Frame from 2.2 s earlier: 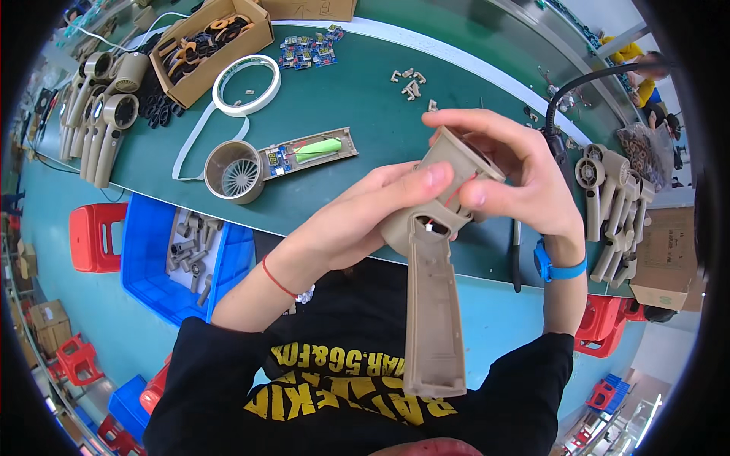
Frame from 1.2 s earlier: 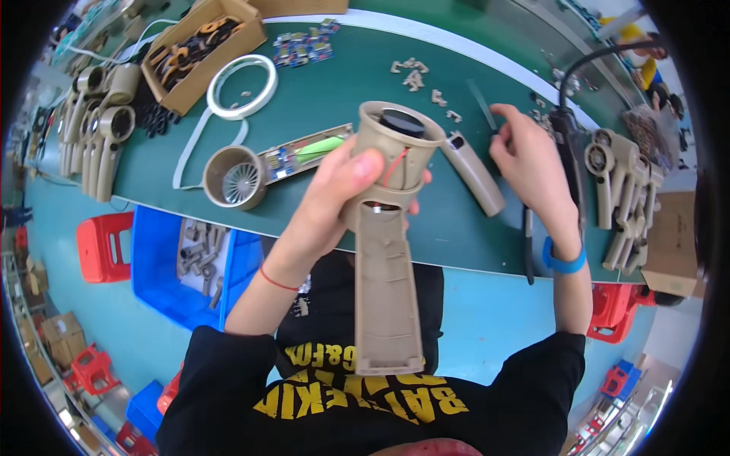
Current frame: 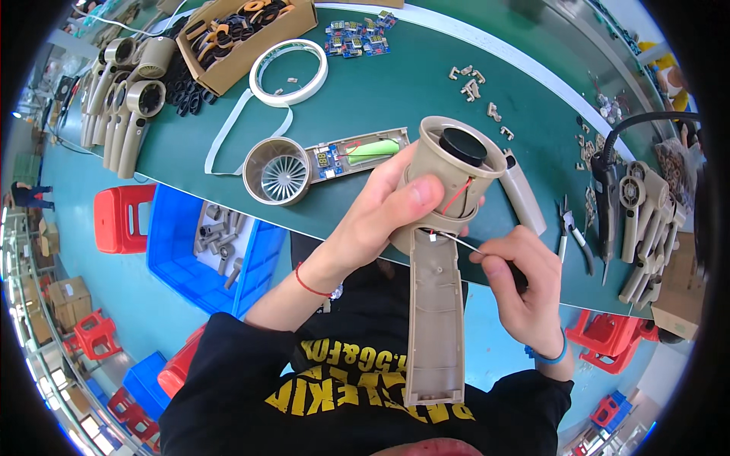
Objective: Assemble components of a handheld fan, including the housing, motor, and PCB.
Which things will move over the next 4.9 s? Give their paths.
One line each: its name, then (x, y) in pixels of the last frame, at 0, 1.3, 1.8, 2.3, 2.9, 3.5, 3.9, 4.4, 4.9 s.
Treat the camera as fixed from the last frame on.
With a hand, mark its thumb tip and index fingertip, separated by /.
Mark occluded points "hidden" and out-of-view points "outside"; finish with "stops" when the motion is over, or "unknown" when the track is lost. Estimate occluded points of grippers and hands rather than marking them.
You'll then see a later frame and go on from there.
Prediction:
beige fan housing with black motor: (439, 237) (433, 241) (433, 241) (436, 245) (468, 218) (438, 232) (442, 254) (430, 258) (429, 252)
black-handled manual screwdriver: (479, 251) (438, 250) (421, 241) (486, 271) (481, 252) (454, 292) (479, 310) (477, 336) (499, 296)
left hand: (432, 184)/(469, 155) (440, 164)/(469, 170) (438, 172)/(467, 156) (430, 182)/(466, 165) (469, 206)/(462, 150) (441, 204)/(453, 128) (453, 226)/(458, 139) (451, 213)/(441, 180) (439, 175)/(435, 171)
right hand: (488, 260)/(480, 258) (445, 264)/(459, 268) (433, 266)/(438, 258) (477, 288)/(494, 276) (464, 261)/(486, 258) (434, 271)/(446, 274) (458, 285)/(472, 295) (458, 304)/(473, 315) (460, 290)/(466, 304)

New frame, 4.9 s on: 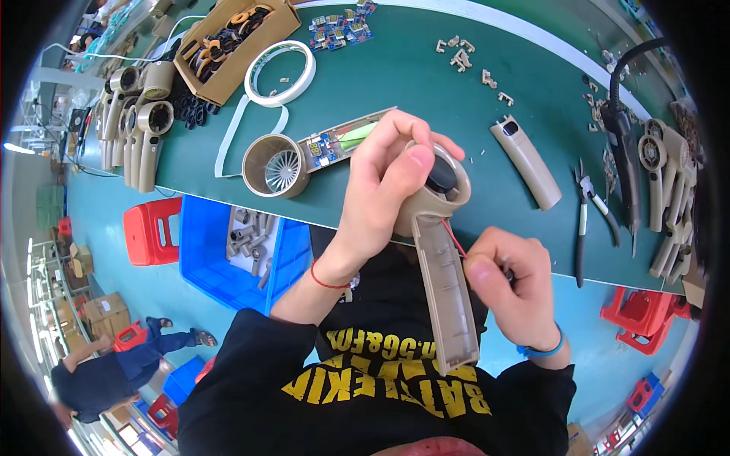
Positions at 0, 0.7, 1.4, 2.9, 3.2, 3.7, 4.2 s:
beige fan housing with black motor: (433, 230) (450, 230) (460, 204) (390, 91) stops
beige fan housing with grille: (308, 155) (308, 155) (308, 155) (432, 214) stops
green battery with attached circuit board: (355, 138) (355, 138) (355, 138) (479, 223) (477, 226) (474, 225) hidden
black-handled manual screwdriver: (505, 271) (512, 266) (545, 112) stops
black corded electric screwdriver: (623, 162) (623, 162) (623, 162) (633, 160) (651, 236) (559, 219) (525, 216)
left hand: (424, 148)/(427, 146) (439, 248)/(465, 207) (433, 212)/(461, 176) (422, 233)/(439, 195) (421, 235)/(438, 195) (422, 230)/(436, 194) (424, 229)/(438, 194)
right hand: (465, 267)/(474, 282) (479, 261)/(487, 270) (547, 175)/(546, 128) (644, 158)/(632, 152) unknown

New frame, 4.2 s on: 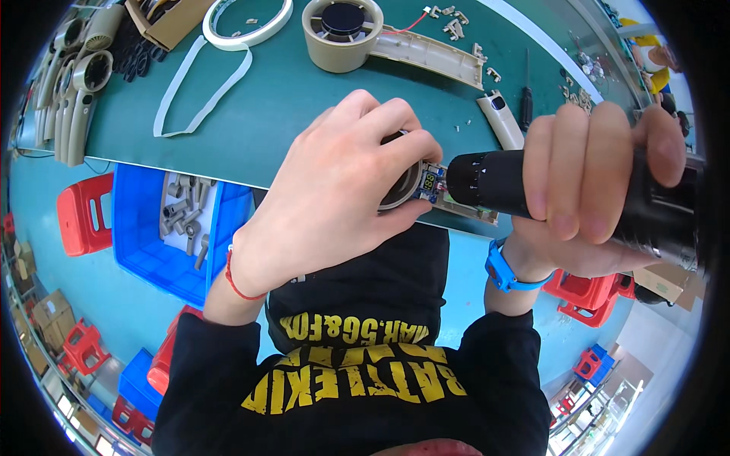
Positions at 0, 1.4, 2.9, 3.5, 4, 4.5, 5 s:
beige fan housing with grille: (419, 181) (469, 180) (457, 187) (454, 185) (460, 187) (465, 190) (468, 185)
green battery with attached circuit board: hidden (488, 196) (481, 204) (453, 207) (456, 209) (478, 215) (497, 215)
black corded electric screwdriver: (565, 192) (600, 222) (607, 173) stops
left hand: (405, 199)/(427, 160) (444, 203)/(468, 137) (406, 203)/(453, 147) (397, 202)/(474, 106) (396, 202)/(477, 110) (400, 201)/(474, 119) (396, 201)/(461, 146)
right hand: (672, 279)/(660, 184) (658, 304)/(677, 218) (491, 214)/(516, 160) (443, 211)/(446, 164) (441, 220)/(449, 181) (453, 223)/(471, 199) (474, 238)/(473, 212)

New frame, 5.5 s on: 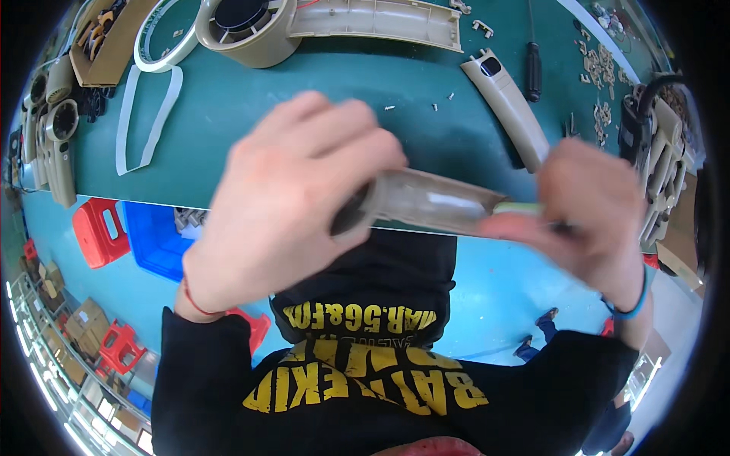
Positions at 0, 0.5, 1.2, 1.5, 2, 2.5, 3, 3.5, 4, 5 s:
beige fan housing with grille: (390, 197) (399, 188) (75, 156) hidden hidden hidden hidden hidden hidden hidden
green battery with attached circuit board: (518, 210) (525, 255) (415, 259) (414, 236) (405, 236) (398, 228) (444, 291) (379, 180) (392, 201) (431, 215)
small white adhesive tape strip: hidden hidden hidden hidden hidden hidden (457, 292) (393, 187) (419, 201) (453, 216)
left hand: (337, 205)/(378, 163) (360, 200)/(389, 157) (57, 168)/(60, 152) unknown
right hand: (496, 228)/(542, 205) (518, 303)/(559, 260) (409, 266)/(408, 252) (407, 251)/(406, 238) (398, 244)/(398, 231) (393, 234)/(394, 225) (446, 304)/(475, 277) (406, 216)/(428, 196) (428, 217)/(437, 190) (454, 226)/(472, 204)

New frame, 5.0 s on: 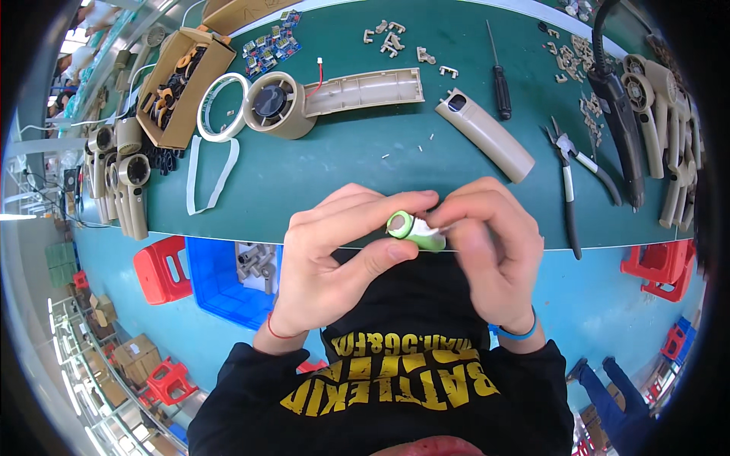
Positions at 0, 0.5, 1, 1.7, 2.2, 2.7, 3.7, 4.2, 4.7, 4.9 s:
green battery with attached circuit board: (415, 231) (414, 225) (418, 237) (416, 233) (402, 223) (402, 232) (410, 238) (403, 237) stops
small white adhesive tape strip: (431, 229) (433, 226) (428, 235) (445, 233) (457, 232) (421, 229) hidden hidden (427, 229) (429, 229)
left hand: (416, 255)/(424, 203) (412, 248)/(429, 191) (422, 259)/(427, 205) (422, 256)/(421, 201) (398, 241)/(409, 189) (403, 241)/(412, 192) (400, 249)/(410, 211) (400, 247)/(407, 205) (393, 238)/(403, 194) (395, 242)/(405, 198)
right hand: (436, 238)/(441, 217) (421, 238)/(436, 217) (431, 230)/(439, 224) (428, 234)/(437, 217) (470, 214)/(470, 204) (426, 229)/(432, 220) (429, 230)/(439, 226) (432, 225)/(431, 219) (439, 226)/(439, 214) (432, 224)/(433, 215)

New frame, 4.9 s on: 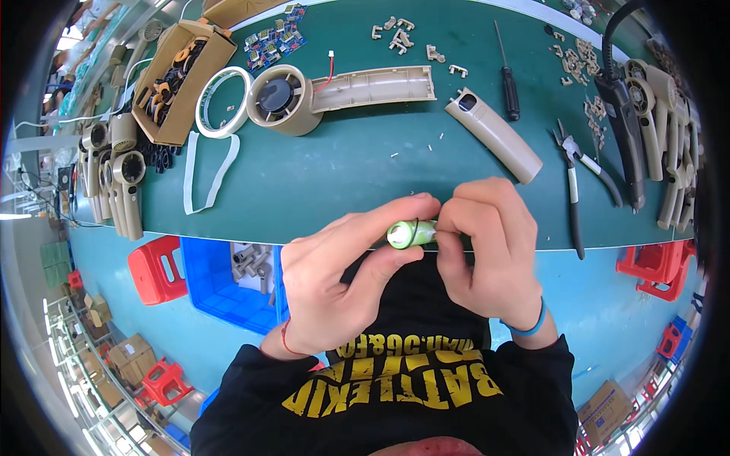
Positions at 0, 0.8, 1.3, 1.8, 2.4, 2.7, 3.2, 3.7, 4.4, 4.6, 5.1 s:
green battery with attached circuit board: (412, 234) (414, 251) (421, 259) (425, 279) (385, 230) (397, 240) (418, 239) (422, 271) (408, 243) (394, 246) (423, 308)
left hand: (407, 244)/(419, 198) (411, 250)/(425, 209) (421, 263)/(430, 210) (427, 285)/(409, 182) (387, 252)/(368, 215) (400, 263)/(379, 235) (423, 263)/(393, 235) (427, 271)/(426, 234) (411, 261)/(399, 214) (398, 265)/(380, 215) (420, 328)/(409, 298)
right hand: (443, 225)/(446, 216) (470, 235)/(472, 197) (452, 227)/(457, 205) (529, 216)/(513, 235) (537, 259)/(539, 249) (529, 242)/(529, 233) (461, 282)/(469, 263) (453, 245)/(457, 238) (538, 293)/(522, 309) (550, 252)/(535, 287) (484, 343)/(499, 291)

